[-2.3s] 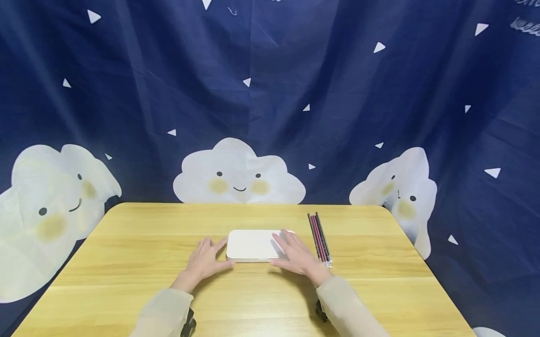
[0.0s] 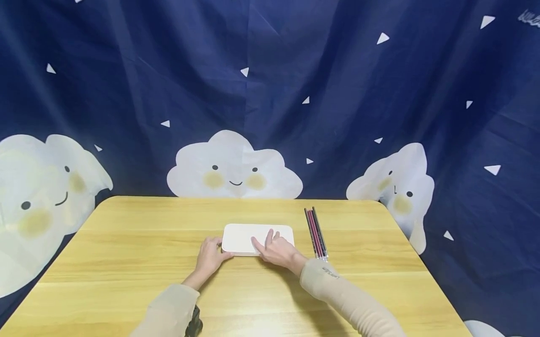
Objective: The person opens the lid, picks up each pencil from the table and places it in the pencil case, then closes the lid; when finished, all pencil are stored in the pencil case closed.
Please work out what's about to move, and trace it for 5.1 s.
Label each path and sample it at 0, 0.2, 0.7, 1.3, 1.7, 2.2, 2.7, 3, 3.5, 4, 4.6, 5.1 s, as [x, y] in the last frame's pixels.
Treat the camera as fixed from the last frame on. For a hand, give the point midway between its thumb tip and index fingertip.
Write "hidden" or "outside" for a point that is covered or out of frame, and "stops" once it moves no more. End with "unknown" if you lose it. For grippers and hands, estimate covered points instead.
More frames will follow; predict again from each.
white pencil case with hinged lid: [257, 240] [258, 239] [257, 236] [256, 237] [257, 239] [258, 240] [258, 240] [258, 239] [259, 237] [259, 231] stops
right hand: [255, 246] [256, 245] [255, 241] [255, 240] [257, 239] [259, 232] [262, 229] [274, 229] [283, 223] [281, 216] [284, 212] [284, 211]

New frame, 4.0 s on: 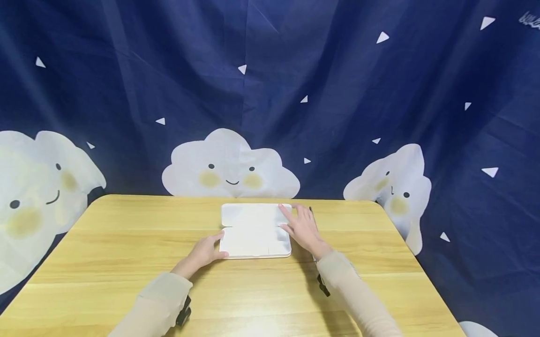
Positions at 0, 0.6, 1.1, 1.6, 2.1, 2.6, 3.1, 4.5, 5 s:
right hand: [278, 216] [281, 212] [281, 212] [280, 217] [282, 219] [280, 218] [282, 221] [308, 223] [318, 227]

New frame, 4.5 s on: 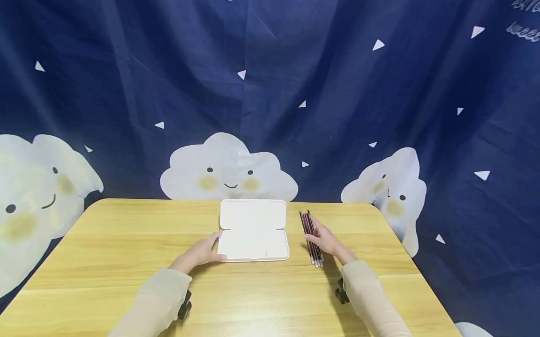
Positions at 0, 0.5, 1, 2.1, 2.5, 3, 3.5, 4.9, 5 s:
dark pencil: [316, 238] [316, 238] [319, 236] [324, 231] [321, 221] [316, 211] [299, 213] [266, 238] [264, 240]
right hand: [307, 226] [317, 229] [318, 230] [322, 232] [318, 222] [311, 215] [296, 219] [265, 240] [264, 241]

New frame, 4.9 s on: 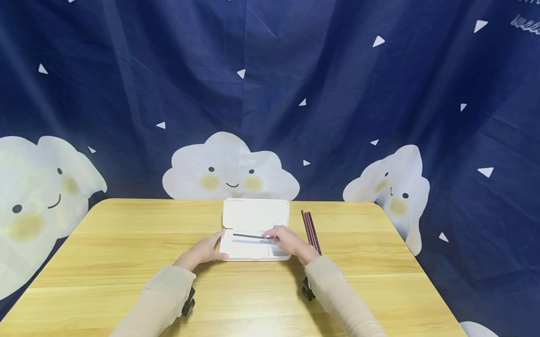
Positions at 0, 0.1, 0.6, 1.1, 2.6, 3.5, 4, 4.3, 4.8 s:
dark pencil: [262, 237] [260, 239] [254, 240] [252, 244] hidden hidden hidden hidden hidden
right hand: [266, 239] [265, 240] [258, 241] [257, 243] [281, 234] [307, 229] [314, 234] [315, 236] [319, 236]

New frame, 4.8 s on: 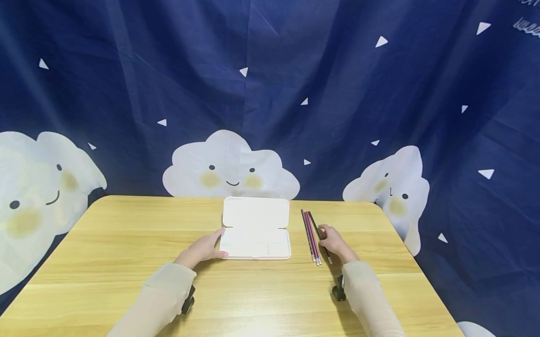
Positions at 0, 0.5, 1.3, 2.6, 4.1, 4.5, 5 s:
dark pencil: [320, 237] [321, 235] [309, 222] [271, 232] [253, 238] stops
right hand: [319, 235] [319, 235] [308, 224] [276, 235] [256, 239] stops

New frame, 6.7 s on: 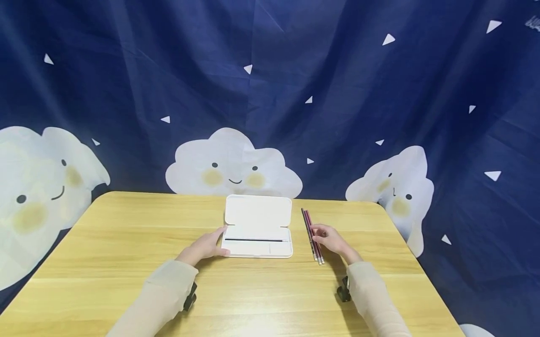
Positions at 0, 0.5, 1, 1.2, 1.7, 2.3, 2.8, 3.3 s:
red and black striped pencil: [316, 236] [316, 236] [318, 236] [318, 235] [320, 236] [318, 230] [315, 222] [304, 216]
right hand: [310, 233] [314, 235] [317, 235] [316, 235] [318, 237] [317, 232] [314, 225] [304, 221]

